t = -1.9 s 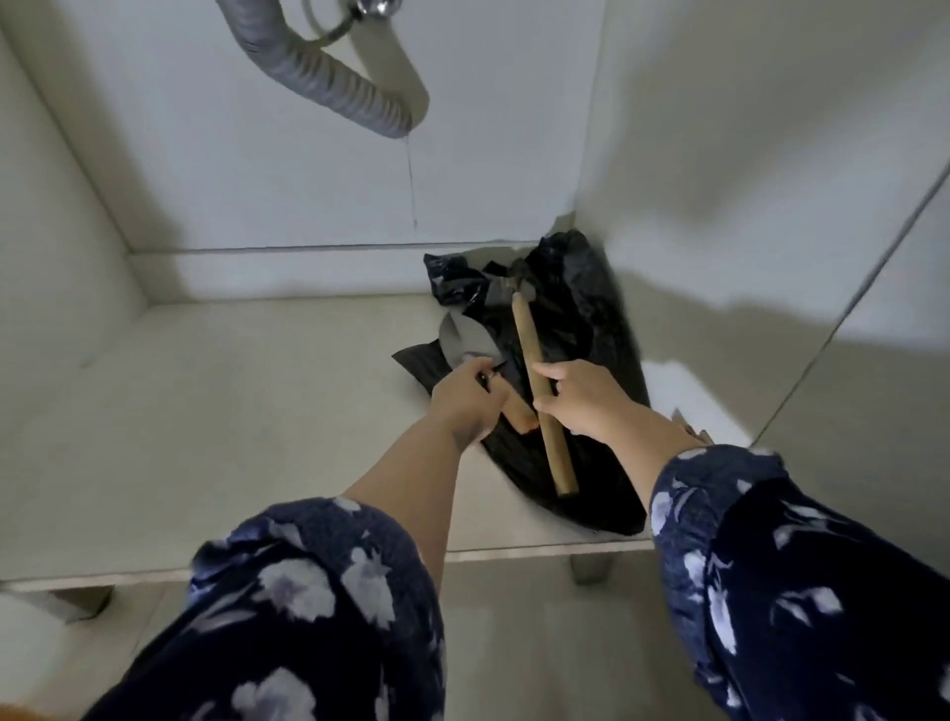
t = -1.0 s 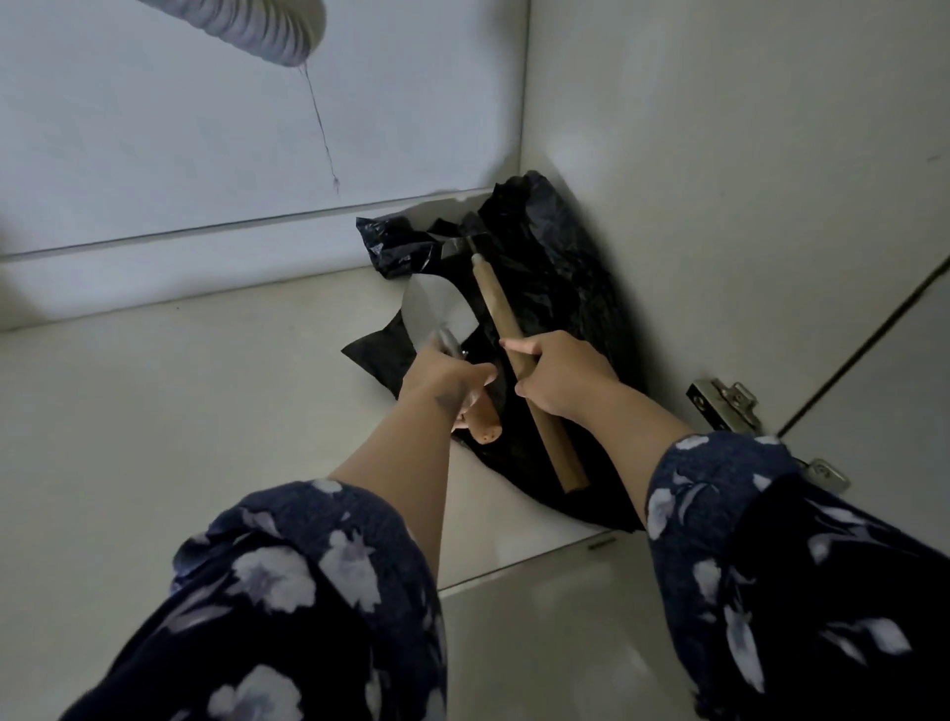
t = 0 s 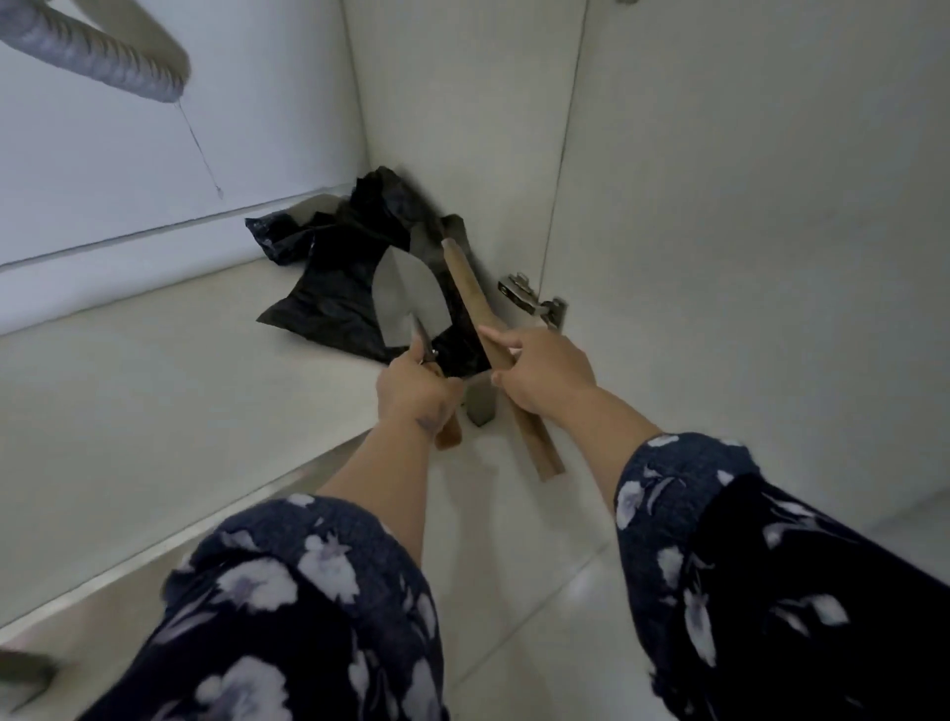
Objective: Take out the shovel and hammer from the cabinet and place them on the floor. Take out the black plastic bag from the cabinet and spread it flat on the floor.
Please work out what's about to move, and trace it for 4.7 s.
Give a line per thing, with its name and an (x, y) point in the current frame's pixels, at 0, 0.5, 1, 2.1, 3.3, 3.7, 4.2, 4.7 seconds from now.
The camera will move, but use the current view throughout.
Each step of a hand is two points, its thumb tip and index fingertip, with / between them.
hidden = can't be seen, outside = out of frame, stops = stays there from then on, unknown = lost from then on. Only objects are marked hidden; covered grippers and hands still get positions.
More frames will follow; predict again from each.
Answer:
metal trowel with short wooden handle: (420, 336) (466, 436) (521, 460) (653, 601) hidden hidden hidden hidden
hoe-like hammer with long wooden handle: (497, 348) (516, 381) (599, 458) (672, 587) hidden hidden hidden outside
black plastic bag: (356, 275) (356, 275) (356, 275) (356, 275) (422, 315) (408, 311) (410, 355) (451, 461)
left hand: (458, 376)/(416, 334) (515, 487)/(473, 449) (570, 524)/(521, 468) (671, 667)/(648, 605) (413, 343)/(381, 303) (394, 335)/(373, 291) (357, 371)/(319, 295) (438, 542)/(367, 437)
right hand: (497, 370)/(475, 321) (532, 401)/(506, 356) (628, 513)/(617, 460) (711, 699)/(715, 657) (443, 298)/(430, 260) (437, 319)/(427, 296) (439, 328)/(435, 296) (530, 461)/(509, 415)

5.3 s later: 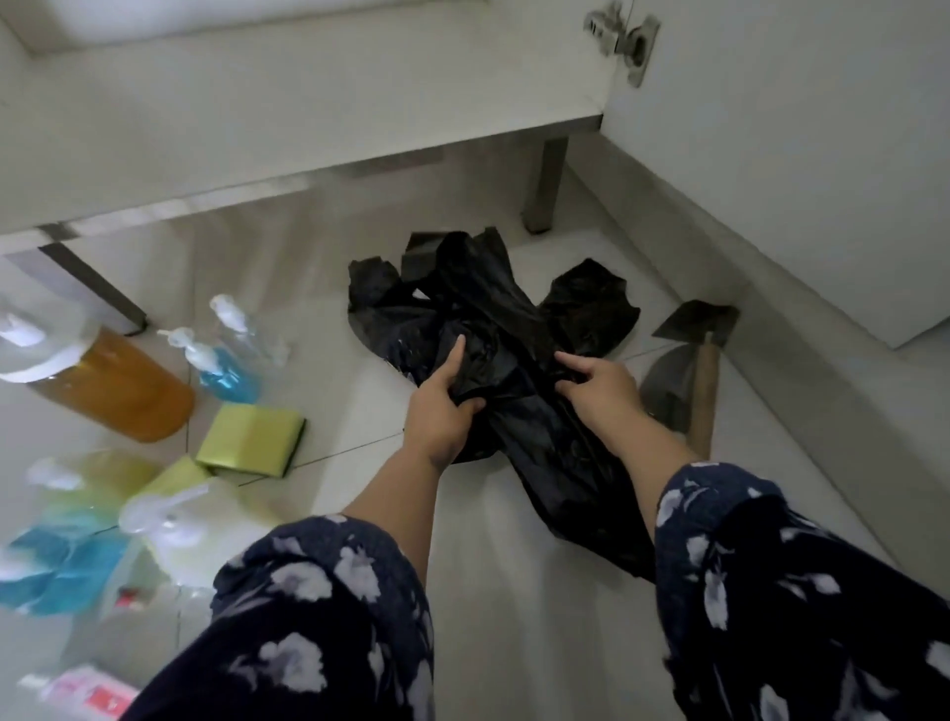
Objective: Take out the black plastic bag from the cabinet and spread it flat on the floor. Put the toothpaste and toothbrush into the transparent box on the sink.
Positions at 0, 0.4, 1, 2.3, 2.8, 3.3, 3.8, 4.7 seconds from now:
black plastic bag: (512, 379) (500, 400) (436, 398) stops
red and white toothpaste tube: (92, 693) (92, 693) hidden (67, 707) outside hidden hidden hidden
red toothbrush: (163, 599) (163, 599) hidden (145, 597) outside hidden hidden hidden
left hand: (477, 402)/(460, 334) (469, 432)/(461, 382) (267, 371)/(274, 339) (94, 710)/(71, 670) outside unknown
right hand: (555, 383)/(555, 352) (544, 406)/(546, 374) (373, 391)/(376, 343) (147, 617)/(119, 607) outside unknown

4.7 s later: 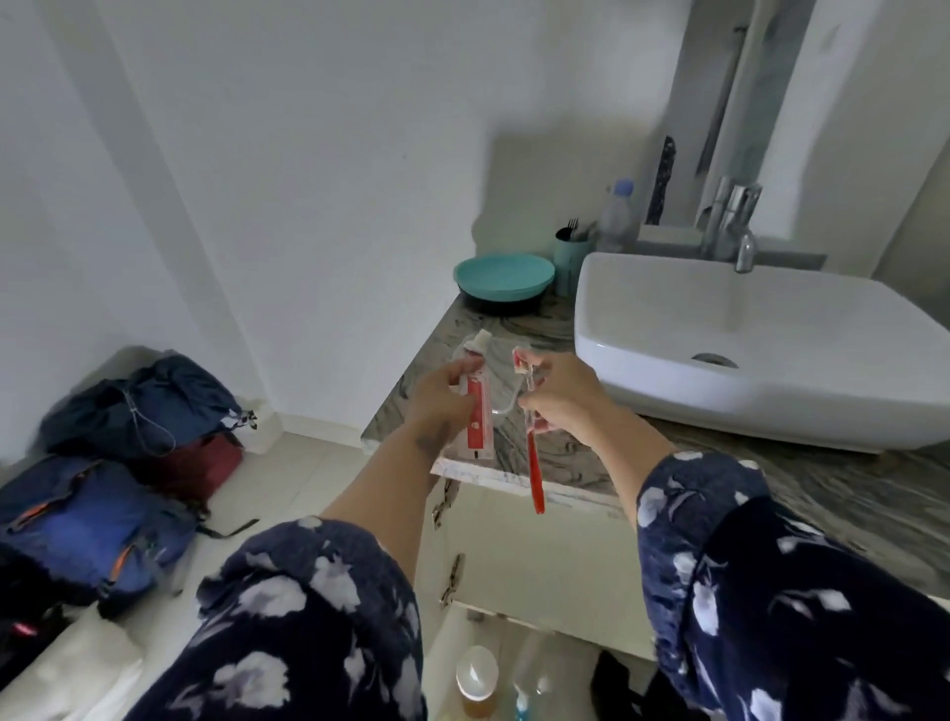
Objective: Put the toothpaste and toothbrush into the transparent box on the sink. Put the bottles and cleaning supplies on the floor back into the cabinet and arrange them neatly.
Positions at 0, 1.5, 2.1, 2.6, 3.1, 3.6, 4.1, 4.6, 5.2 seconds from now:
red and white toothpaste tube: (477, 398) (488, 364) (494, 376) (494, 376) hidden hidden hidden hidden hidden
red toothbrush: (530, 434) (500, 378) (509, 385) (509, 385) hidden hidden hidden hidden hidden
large pump bottle of orange liquid: (477, 682) (477, 682) (477, 682) (477, 682) (477, 682) (477, 682) (477, 687) (476, 690) (490, 613)
left hand: (476, 394)/(481, 356) (483, 352)/(497, 335) (474, 466)/(481, 457) outside/(460, 714) outside outside (481, 717)/(457, 682) (482, 709)/(462, 678) (493, 628)/(467, 596)
right hand: (525, 403)/(516, 344) (512, 350)/(511, 341) (517, 496)/(511, 470) (509, 720)/(508, 680) outside outside/(522, 713) (474, 708)/(484, 667) (465, 709)/(479, 664) (478, 624)/(491, 580)

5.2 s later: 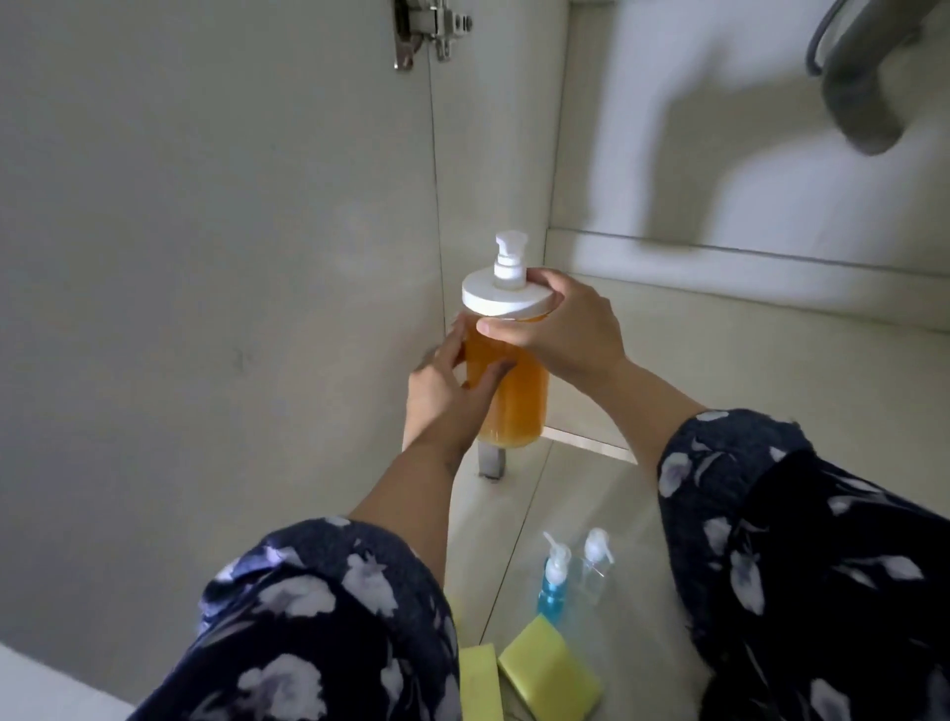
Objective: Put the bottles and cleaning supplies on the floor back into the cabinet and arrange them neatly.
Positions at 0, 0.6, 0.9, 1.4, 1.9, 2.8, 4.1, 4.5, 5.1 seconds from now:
large pump bottle of orange liquid: (508, 357) (592, 313) (576, 290) (554, 273) stops
slim pump bottle of blue liquid: (552, 587) (552, 587) (552, 587) (552, 587) (552, 587) (553, 575) (544, 390) (589, 350) (595, 308)
small clear pump bottle: (595, 565) (595, 565) (595, 565) (595, 565) (595, 565) (596, 558) (604, 374) (636, 343) (626, 305)
left hand: (511, 350)/(465, 301) (594, 395)/(553, 357) (589, 413)/(546, 361) (592, 415)/(550, 363) (592, 416)/(550, 367) (553, 605)/(551, 550) (561, 393)/(541, 352) (598, 353)/(582, 317) (602, 312)/(593, 283)
right hand: (478, 316)/(514, 267) (573, 271)/(600, 242) (561, 250)/(588, 227) (540, 238)/(566, 214) (581, 322)/(606, 271) (598, 579)/(610, 530) (595, 368)/(619, 333) (627, 337)/(653, 307) (618, 308)/(641, 280)

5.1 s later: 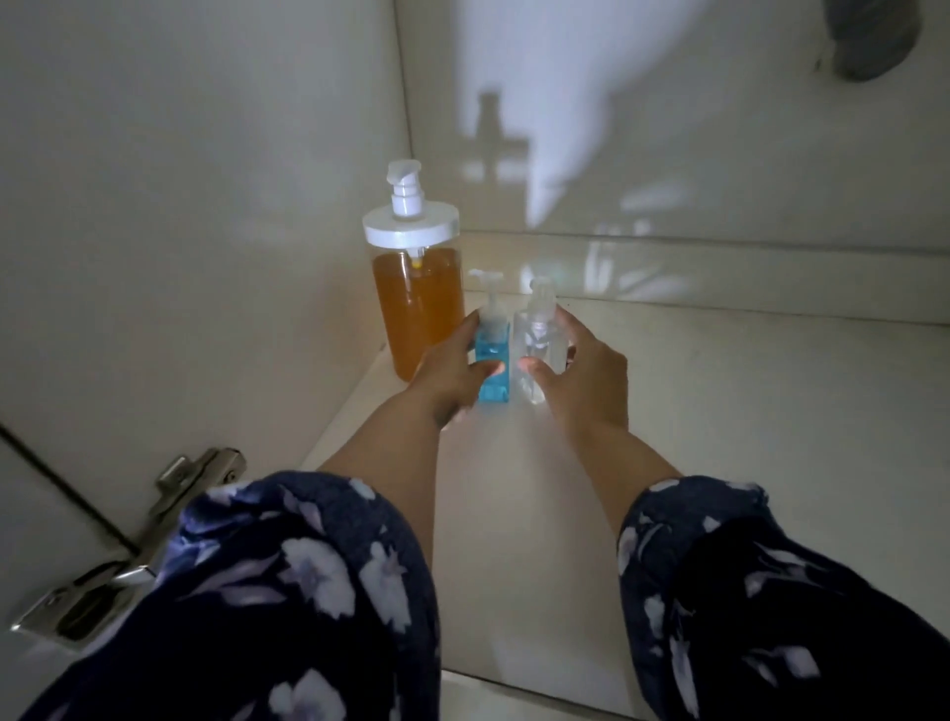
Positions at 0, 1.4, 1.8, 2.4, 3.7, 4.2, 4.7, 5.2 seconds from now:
square blue pump bottle: hidden outside outside outside (601, 412) (598, 398) stops
square yellow pump bottle: outside outside outside outside (678, 414) (682, 403) stops
left hand: (502, 358)/(484, 309) outside outside outside (600, 420)/(577, 357) (585, 406)/(555, 348) (506, 701)/(536, 668) outside
right hand: (525, 352)/(556, 300) outside outside outside (649, 422)/(702, 360) (652, 423)/(722, 346) outside/(696, 674) outside

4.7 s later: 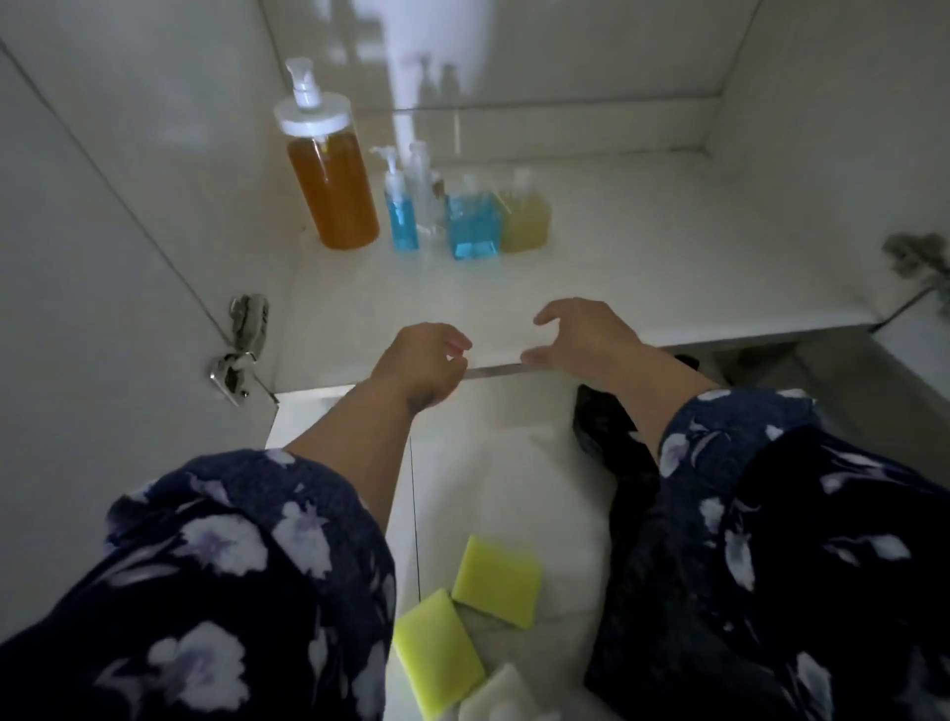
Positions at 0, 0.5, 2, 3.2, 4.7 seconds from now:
yellow sponge with green pad: (438, 651) (438, 651) (431, 426) (395, 287) (395, 287)
yellow sponge with green pad: (497, 581) (497, 581) (498, 363) (380, 251) (404, 285)
left hand: (460, 355)/(470, 345) (475, 533)/(465, 493) (460, 469)/(395, 375) (427, 317)/(332, 282) (417, 691)/(419, 654)
right hand: (519, 355)/(536, 320) (509, 531)/(498, 498) (498, 393)/(492, 327) (382, 269)/(382, 226) outside/(489, 667)

